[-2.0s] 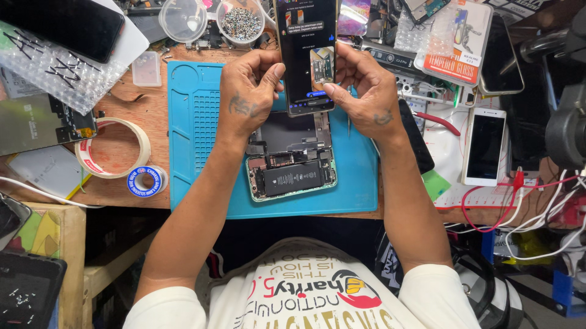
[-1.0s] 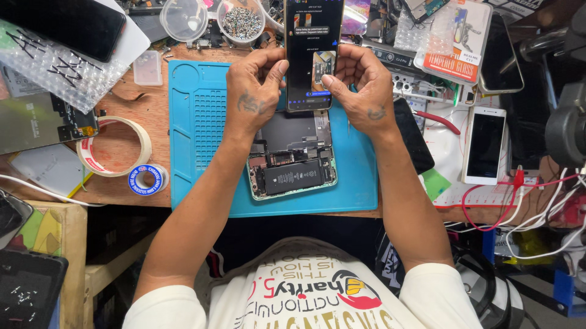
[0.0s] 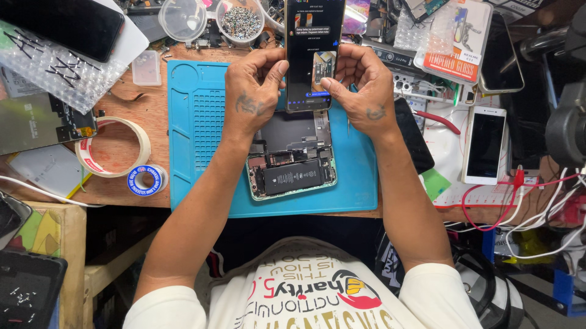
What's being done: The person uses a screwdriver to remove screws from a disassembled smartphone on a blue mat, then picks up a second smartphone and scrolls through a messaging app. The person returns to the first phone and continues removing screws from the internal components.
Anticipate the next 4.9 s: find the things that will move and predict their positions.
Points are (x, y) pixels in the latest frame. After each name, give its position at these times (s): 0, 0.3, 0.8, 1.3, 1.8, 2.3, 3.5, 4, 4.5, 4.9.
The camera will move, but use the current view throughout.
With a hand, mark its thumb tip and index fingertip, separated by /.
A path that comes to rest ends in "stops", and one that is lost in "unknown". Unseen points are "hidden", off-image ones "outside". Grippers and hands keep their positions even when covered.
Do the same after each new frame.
smartphone with lit chat screen: (311, 50) (312, 51) (311, 52) (312, 53) (319, 57) (323, 60) (329, 64) (331, 65) (331, 65) (323, 55)
left hand: (289, 62)/(290, 54) (289, 62)/(290, 53) (289, 63)/(290, 54) (289, 64)/(291, 56) (295, 69)/(299, 61) (297, 72)/(302, 62) (302, 76)/(306, 68) (303, 77)/(307, 68) (304, 78)/(308, 70) (297, 69)/(300, 67)
right hand: (321, 81)/(333, 50) (321, 81)/(334, 50) (321, 83)/(334, 51) (325, 80)/(335, 53) (341, 60)/(342, 64) (346, 54)/(345, 66) (347, 53)/(350, 73) (352, 48)/(352, 74) (353, 46)/(352, 72) (365, 45)/(348, 62)

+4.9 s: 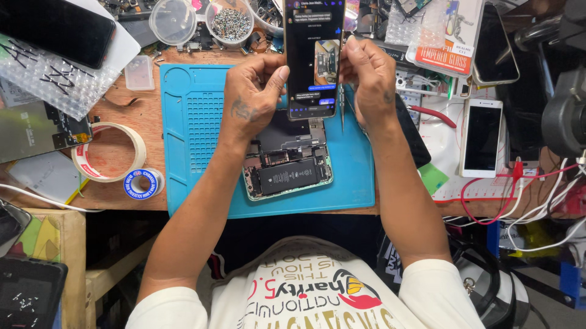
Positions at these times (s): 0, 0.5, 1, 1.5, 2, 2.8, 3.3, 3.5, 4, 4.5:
smartphone with lit chat screen: (313, 53) (311, 52) (308, 58) (301, 66) (302, 66) (312, 51) (296, 51) stops
left hand: (288, 68)/(291, 65) (285, 66)/(288, 59) (253, 32)/(284, 46) outside/(320, 5) outside (279, 30)/(294, 32) (264, 26)/(282, 30) (259, 28)/(277, 24) (262, 29)/(278, 24) (265, 30)/(279, 22)
right hand: (355, 41)/(339, 59) (348, 46)/(318, 52) (345, 45)/(298, 52) (335, 54)/(297, 47) (336, 56)/(299, 46) (348, 42)/(320, 43) (320, 90)/(300, 42) (313, 112)/(301, 41) (304, 110)/(304, 38) (298, 107)/(306, 31)

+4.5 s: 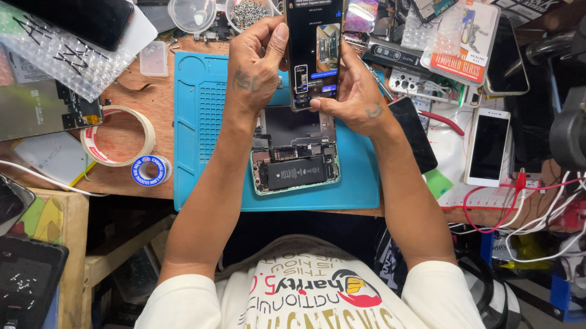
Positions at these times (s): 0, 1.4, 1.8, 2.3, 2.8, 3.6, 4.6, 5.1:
smartphone with lit chat screen: (314, 47) (316, 47) (321, 43) (322, 44) (323, 43) (322, 43) (330, 41) (327, 41)
left hand: (285, 25)/(299, 19) (289, 31)/(297, 9) (299, 51)/(297, 3) (303, 56)/(297, 4) (293, 61)/(298, 1) (291, 59)/(295, 0) (304, 54)/(299, 3) (298, 52)/(294, 1)
right hand: (311, 104)/(324, 30) (312, 97)/(333, 26) (326, 70)/(326, 40) (328, 69)/(329, 40) (327, 71)/(328, 38) (315, 98)/(333, 30) (323, 76)/(336, 33) (337, 99)/(340, 26)

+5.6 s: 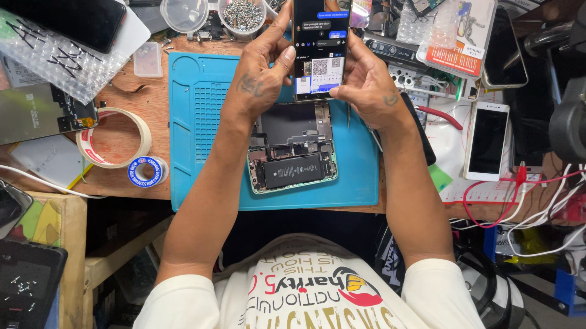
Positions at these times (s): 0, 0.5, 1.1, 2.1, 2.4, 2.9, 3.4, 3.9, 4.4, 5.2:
smartphone with lit chat screen: (320, 38) (318, 44) (323, 44) (329, 53) stops
silver precision screwdriver: (375, 137) (375, 137) (375, 137) (375, 137) (375, 137) (365, 132) (373, 163) (359, 164) (324, 137) (350, 133)
left hand: (293, 50)/outside (289, 47)/(293, 7) (290, 52)/(289, 7) (283, 35)/outside (266, 47)/(272, 26) (251, 128)/(257, 117) (238, 133)/(244, 124) (228, 138)/(224, 120) (234, 138)/(222, 116) (260, 87)/(255, 73)
right hand: (329, 93)/(331, 21) (328, 78)/(328, 26) (337, 70)/(350, 23) (378, 70)/(384, 40) (358, 132)/(364, 115) (367, 144)/(371, 128) (389, 158)/(371, 150) (358, 141)/(359, 134) (329, 131)/(339, 133) (335, 126)/(348, 129)

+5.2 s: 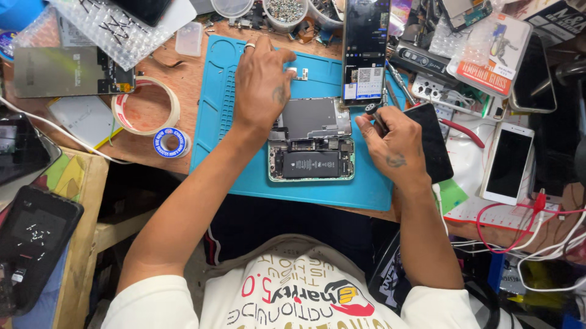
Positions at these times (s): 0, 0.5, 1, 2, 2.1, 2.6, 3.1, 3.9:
silver precision screwdriver: (378, 121) (379, 130) (383, 141) (382, 135) stops
small metal shield plate: (298, 74) (295, 82) (315, 136) (329, 151) (324, 150) (309, 150) (306, 150) (300, 146)
left hand: (294, 72)/(291, 59) (292, 83)/(291, 78) (308, 139)/(319, 130) (269, 118)/(254, 91) (270, 120)/(252, 92) (270, 124)/(259, 97) stops
right hand: (360, 118)/(371, 124) (367, 131)/(372, 121) (362, 137)/(368, 123) (337, 154)/(335, 140) (332, 157)/(332, 141) (314, 162)/(317, 146) (312, 160)/(315, 146) (315, 157)/(310, 146)

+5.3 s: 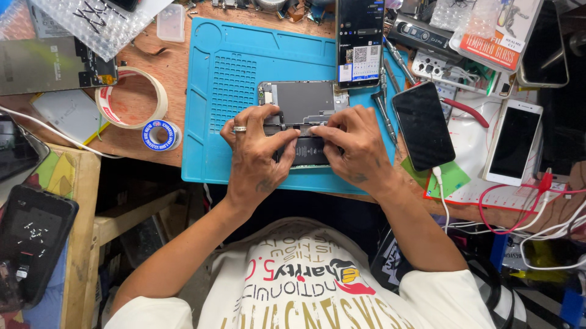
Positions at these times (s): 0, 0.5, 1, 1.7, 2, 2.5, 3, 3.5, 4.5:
left hand: (295, 146)/(296, 136) (293, 146)/(294, 135) (294, 146)/(293, 139) (298, 144)/(298, 132) (298, 143)/(297, 130) (299, 120)/(301, 105) (292, 109)/(295, 99) (286, 105)/(289, 96) (278, 103)/(281, 94)
right hand: (327, 144)/(314, 130) (324, 150)/(309, 135) (329, 145)/(315, 132) (322, 148)/(311, 132) (323, 145)/(312, 130) (328, 138)/(319, 126) (329, 137)/(321, 123) stops

